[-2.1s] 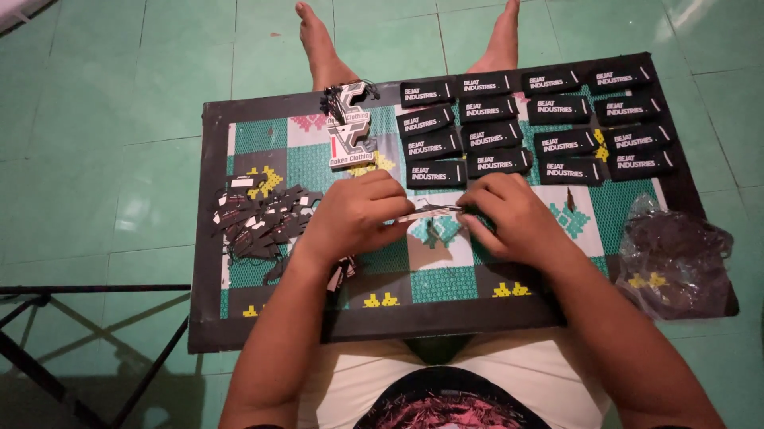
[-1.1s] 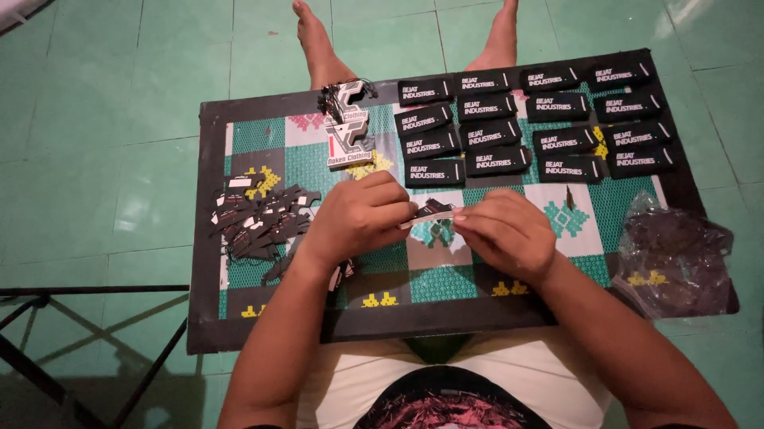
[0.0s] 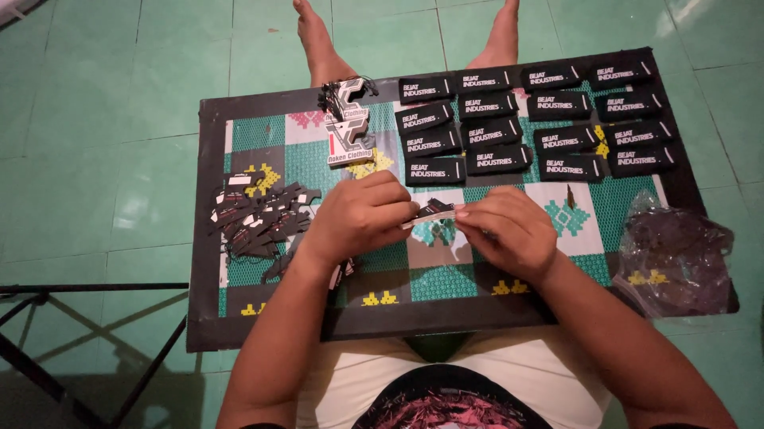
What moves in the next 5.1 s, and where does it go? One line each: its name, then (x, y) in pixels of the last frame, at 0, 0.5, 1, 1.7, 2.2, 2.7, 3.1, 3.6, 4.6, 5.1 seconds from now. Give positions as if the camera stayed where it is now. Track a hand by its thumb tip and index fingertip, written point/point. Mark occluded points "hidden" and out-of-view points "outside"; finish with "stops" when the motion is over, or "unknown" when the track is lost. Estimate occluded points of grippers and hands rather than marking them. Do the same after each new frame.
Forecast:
stack of printed clothing tags with black strings: (429, 217) (425, 215) (417, 218) (421, 226) (399, 209) (397, 208) (398, 207) (412, 221) (399, 217) (397, 215)
left hand: (418, 213)/(402, 221) (417, 220)/(406, 218) (411, 223)/(404, 215) (419, 234)/(415, 231) (398, 218)/(391, 214) (396, 216)/(388, 212) (398, 214)/(390, 210) (413, 228)/(406, 224) (388, 221)/(385, 218) (392, 222)/(388, 219)
right hand: (456, 221)/(454, 215) (445, 236)/(458, 189) (437, 244)/(424, 223) (440, 256)/(422, 242) (440, 238)/(439, 239) (445, 228)/(439, 228) (447, 229)/(436, 222) (445, 223)/(426, 220) (442, 229)/(431, 235) (446, 227)/(441, 227)

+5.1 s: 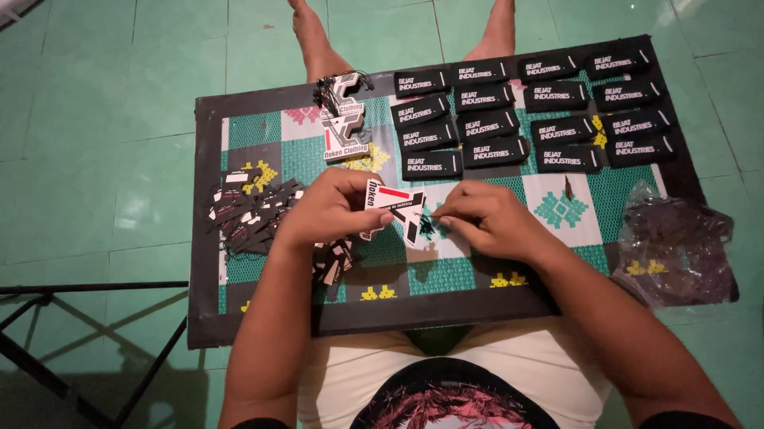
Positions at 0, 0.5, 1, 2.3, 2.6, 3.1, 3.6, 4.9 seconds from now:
stack of printed clothing tags with black strings: (393, 210) (411, 216) (414, 216) (405, 209) (403, 207) (404, 208) (402, 209) (389, 196)
left hand: (387, 216)/(384, 213) (411, 225)/(404, 224) (412, 223)/(405, 222) (398, 213)/(393, 213) (391, 211)/(387, 210) (389, 210)/(386, 210) (393, 215)/(387, 214) (376, 199)/(365, 200)
right hand: (442, 220)/(437, 220) (435, 248)/(421, 233) (441, 232)/(431, 244) (443, 239)/(441, 255) (448, 232)/(454, 254) (461, 222)/(453, 241) (448, 234)/(427, 197) (460, 209)/(457, 233)

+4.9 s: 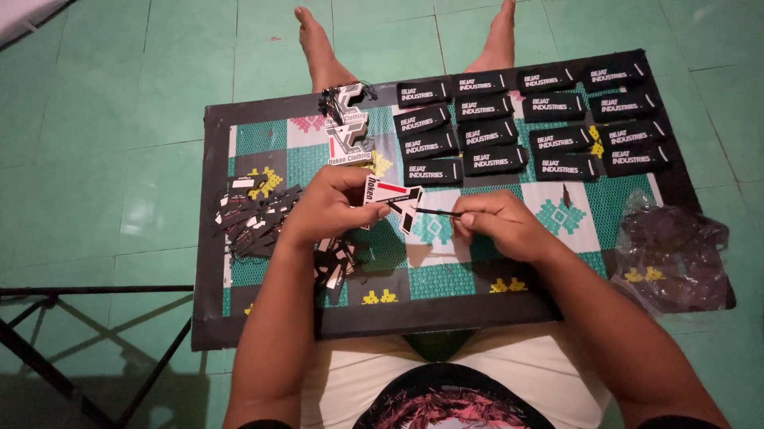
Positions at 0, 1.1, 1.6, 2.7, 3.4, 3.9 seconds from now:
stack of printed clothing tags with black strings: (393, 201) (412, 210) (425, 211) stops
left hand: (381, 204)/(370, 204) (405, 216)/(393, 215) (416, 219)/(406, 219) (422, 250)/(422, 180) (411, 255)/(427, 182) (414, 236)/(427, 175)
right hand: (461, 214)/(458, 238) (448, 234)/(451, 204) (425, 243)/(435, 189) (433, 236)/(443, 192) (433, 236)/(443, 192) (434, 231)/(447, 187)

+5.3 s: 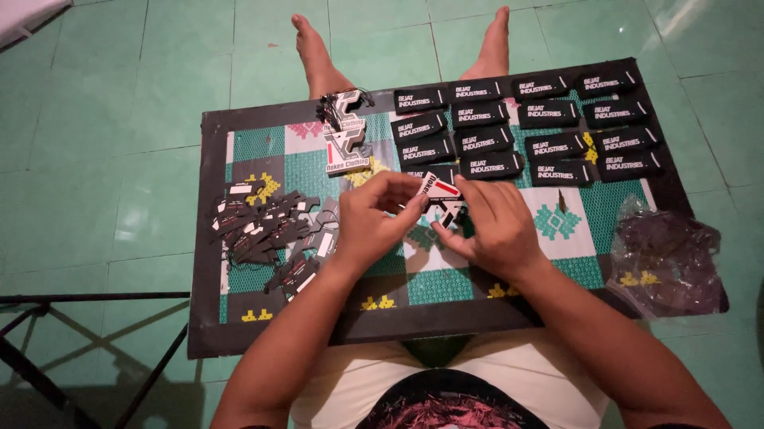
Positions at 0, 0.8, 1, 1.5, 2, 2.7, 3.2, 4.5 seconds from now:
stack of printed clothing tags with black strings: (441, 199) (430, 201) (427, 198) (430, 194) (432, 192) (434, 206) (441, 219) (433, 226)
left hand: (424, 198)/(419, 180) (413, 197)/(410, 166) (407, 193)/(403, 164) (412, 191)/(405, 164) (415, 191)/(406, 163) (415, 207)/(415, 170) (429, 260)/(424, 198) (414, 254)/(411, 232)
right hand: (435, 218)/(457, 179) (447, 228)/(428, 210) (451, 212)/(438, 224) (455, 201)/(445, 212) (454, 201)/(448, 203) (450, 212)/(454, 209) (462, 220)/(461, 219) (466, 221)/(465, 218)

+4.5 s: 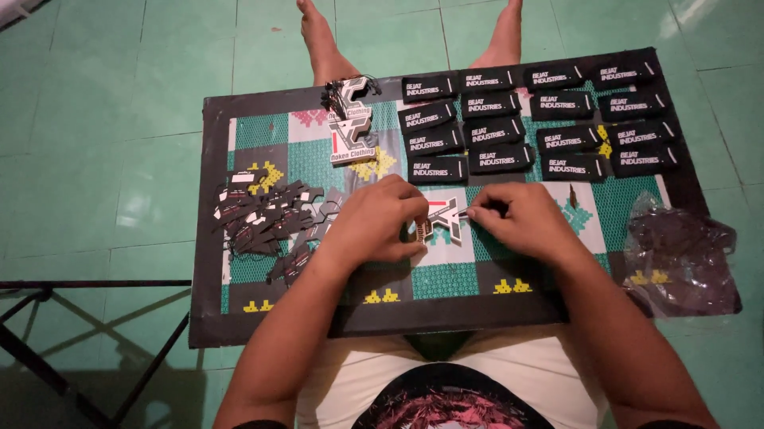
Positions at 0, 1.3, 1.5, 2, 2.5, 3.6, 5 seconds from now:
single printed clothing tag with black string: hidden hidden hidden hidden (330, 200) (429, 178) (442, 195)
left hand: (420, 248)/(417, 226) (418, 257)/(416, 226) (418, 255)/(413, 229) (360, 173)/(345, 172) (342, 221)/(337, 195) (426, 197)/(411, 194) (427, 190)/(419, 193)
right hand: (473, 216)/(472, 213) (451, 246)/(451, 220) (449, 247)/(450, 221) (443, 242)/(448, 224) (452, 227)/(452, 214) (445, 210)/(451, 200) (463, 220)/(458, 196)

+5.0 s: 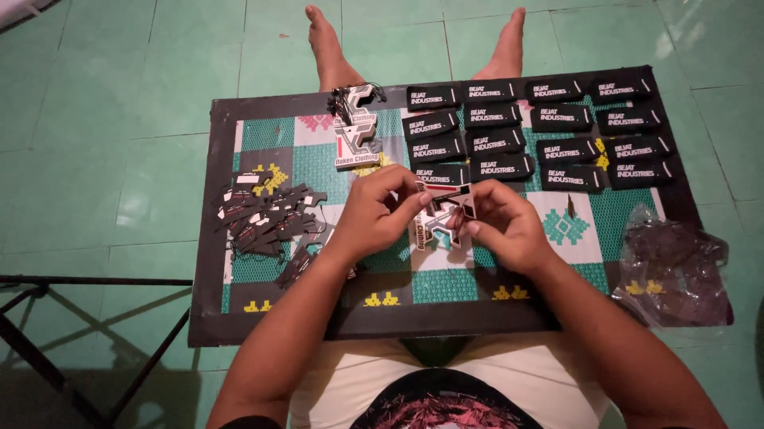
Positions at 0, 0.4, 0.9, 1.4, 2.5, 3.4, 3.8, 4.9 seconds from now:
single printed clothing tag with black string: (444, 200) (445, 202) (439, 195) (446, 208) (422, 177) (423, 182) (423, 187) (440, 219)
left hand: (430, 194)/(422, 197) (430, 200)/(420, 206) (422, 193)/(413, 200) (427, 200)/(418, 207) (402, 173)/(402, 179) (398, 179)/(404, 178) (405, 186)/(409, 166) (421, 220)/(427, 197)
right hand: (464, 225)/(459, 202) (460, 217)/(466, 210) (472, 220)/(475, 216) (471, 216)/(460, 219) (480, 197)/(475, 197) (492, 192)/(490, 181) (496, 189)/(493, 179) (493, 199)/(496, 203)

